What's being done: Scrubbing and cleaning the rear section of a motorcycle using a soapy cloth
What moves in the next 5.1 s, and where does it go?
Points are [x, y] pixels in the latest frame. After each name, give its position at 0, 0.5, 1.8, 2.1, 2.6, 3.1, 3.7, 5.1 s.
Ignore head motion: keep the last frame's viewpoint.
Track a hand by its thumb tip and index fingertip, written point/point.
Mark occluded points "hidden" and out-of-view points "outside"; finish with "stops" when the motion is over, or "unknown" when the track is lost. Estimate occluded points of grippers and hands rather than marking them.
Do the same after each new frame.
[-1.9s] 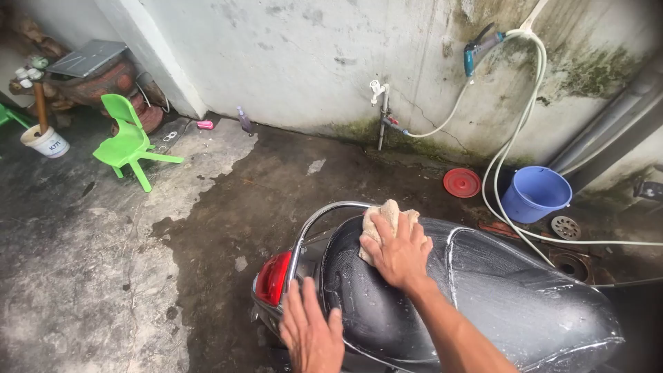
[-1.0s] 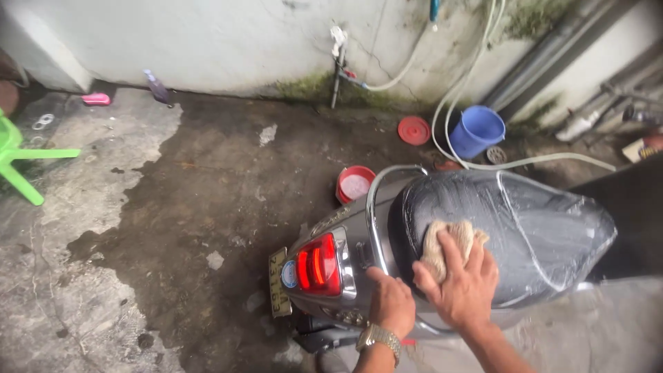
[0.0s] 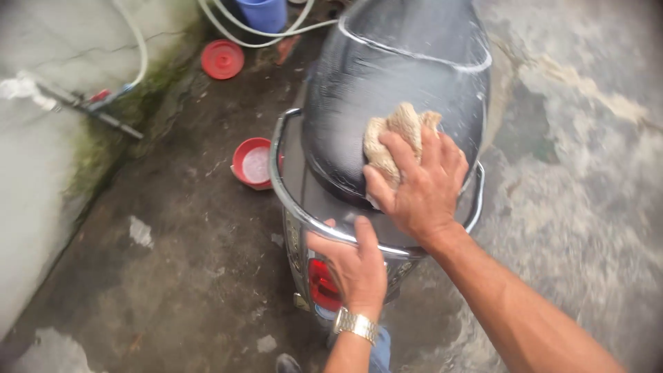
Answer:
beige washing cloth: [398, 145] [403, 252] [366, 264] [334, 306] [337, 268] [311, 290] [298, 260] [284, 286]
left hand: [360, 222]/[325, 227] [344, 223]/[348, 233] [333, 266]/[349, 257] [323, 277]/[350, 266] [303, 320]/[313, 272] [320, 294]/[313, 298] [320, 279]/[304, 256] [292, 286]/[282, 280]
right hand: [367, 167]/[383, 138] [370, 266]/[394, 247] [380, 261]/[374, 278] [316, 302]/[320, 304] [316, 275]/[333, 259] [345, 291]/[383, 262] [340, 252]/[378, 228] [317, 295]/[341, 260]

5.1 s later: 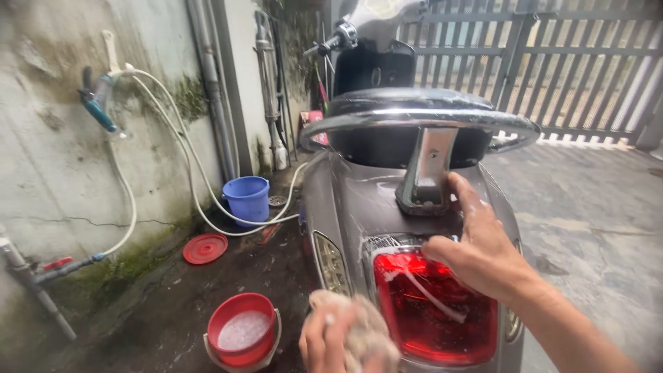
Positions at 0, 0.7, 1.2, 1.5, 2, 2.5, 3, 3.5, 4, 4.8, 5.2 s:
beige washing cloth: [354, 332] [431, 251] [439, 250] [490, 217] [508, 193] [507, 268] [486, 263] [513, 219] [501, 297] [432, 293] [497, 233]
left hand: [368, 335]/[350, 310] [451, 230]/[442, 216] [458, 166]/[439, 139] [442, 251]/[414, 203] [420, 262]/[424, 234] [422, 253]/[429, 231] [396, 243]/[420, 229] [403, 246]/[417, 232] [369, 239]/[395, 219] [341, 257]/[358, 231] [415, 282]/[401, 239]
right hand: [431, 248]/[440, 177] [477, 210]/[478, 173] [405, 276]/[435, 221] [488, 208]/[509, 206] [505, 159]/[494, 170] [498, 256]/[489, 225] [440, 291]/[452, 255] [517, 195]/[509, 173] [468, 306]/[474, 279] [430, 308]/[402, 278] [491, 259]/[474, 223]

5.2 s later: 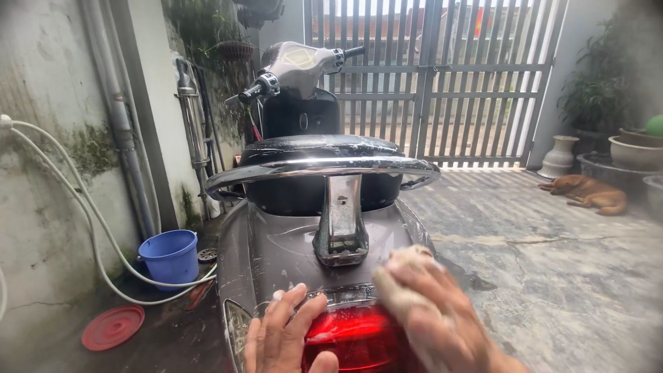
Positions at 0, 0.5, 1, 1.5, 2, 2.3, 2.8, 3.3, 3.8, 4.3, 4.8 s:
beige washing cloth: [406, 285] [431, 348] outside [424, 271] [413, 254] [439, 317] [371, 293] [343, 359] [265, 299] [280, 285] [253, 264]
left hand: [334, 353]/[317, 300] [320, 351]/[320, 299] [322, 364]/[315, 307] [321, 357]/[316, 305] [319, 359]/[314, 306] [323, 359]/[316, 306] [296, 345]/[283, 307] outside/[322, 289] [284, 324]/[243, 282] [290, 308]/[299, 252] [256, 247]/[246, 216]
right hand: [405, 316]/[383, 277] [420, 347]/[433, 305] [442, 371]/[455, 372] [422, 246]/[412, 256] [412, 239]/[406, 219] [437, 309]/[435, 276] [332, 343]/[338, 307] [349, 307]/[346, 209] [332, 289]/[357, 222] [356, 286]/[372, 217] [365, 285]/[377, 218]

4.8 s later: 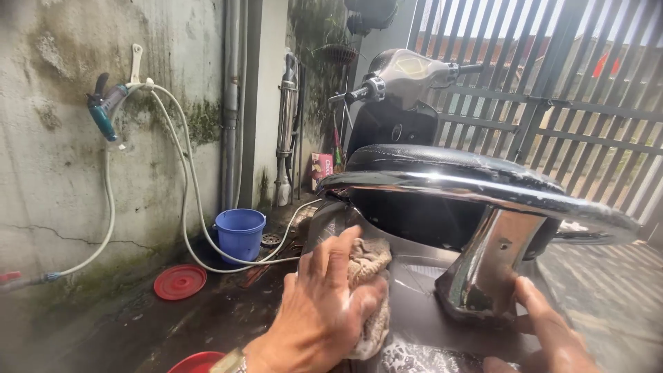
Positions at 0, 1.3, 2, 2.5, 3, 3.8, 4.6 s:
beige washing cloth: [365, 290] outside [423, 316] [372, 312] outside outside outside
left hand: [374, 272]/[364, 231] outside [443, 297]/[425, 259] [377, 310]/[370, 280] outside outside outside
right hand: [492, 359]/[522, 276] outside/[521, 306] outside/[532, 282] outside/[522, 281] outside/[518, 289] outside outside

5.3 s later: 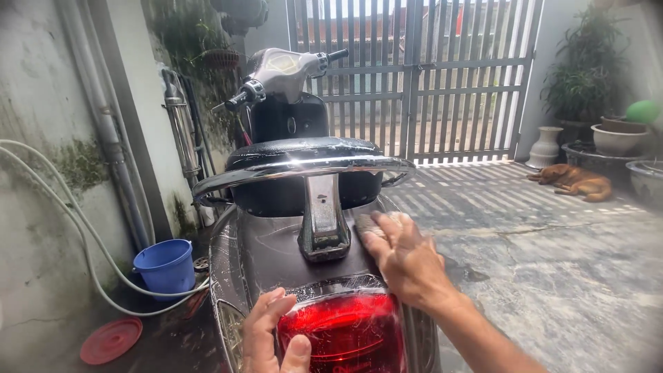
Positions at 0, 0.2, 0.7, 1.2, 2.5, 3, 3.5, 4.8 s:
beige washing cloth: [381, 233] [378, 219] [347, 293] [337, 321] [413, 274] [405, 365] outside outside
left hand: [304, 338]/[292, 302] [305, 341]/[299, 308] [282, 344]/[272, 304] [276, 341]/[279, 298] [310, 339]/[316, 305] unknown
right hand: [367, 239]/[369, 217] [370, 228]/[363, 203] [324, 314]/[329, 279] [327, 357]/[298, 347] [407, 280]/[409, 259] unknown

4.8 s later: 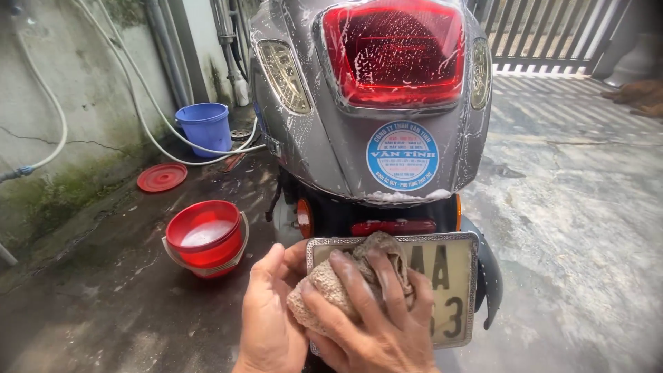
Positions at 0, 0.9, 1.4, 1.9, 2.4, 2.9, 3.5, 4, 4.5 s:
beige washing cloth: [350, 285] [482, 266] [372, 279] [401, 280] [405, 282] [430, 243] [402, 269] [373, 272] [366, 264]
left hand: [277, 247]/[312, 244] [322, 255]/[325, 267] [277, 248]/[312, 246] [273, 252]/[326, 248] [287, 247]/[330, 243] [289, 250]/[331, 257] [421, 338]/[387, 259] [421, 286]/[419, 254] [417, 265]/[380, 234]
right hand: [319, 307]/[317, 283] [440, 263]/[488, 237] [344, 262]/[383, 240] [360, 285]/[374, 260] [360, 288]/[372, 266] [382, 260]/[416, 224] [343, 306]/[367, 254] [440, 239]/[443, 215] [456, 245]/[435, 219]

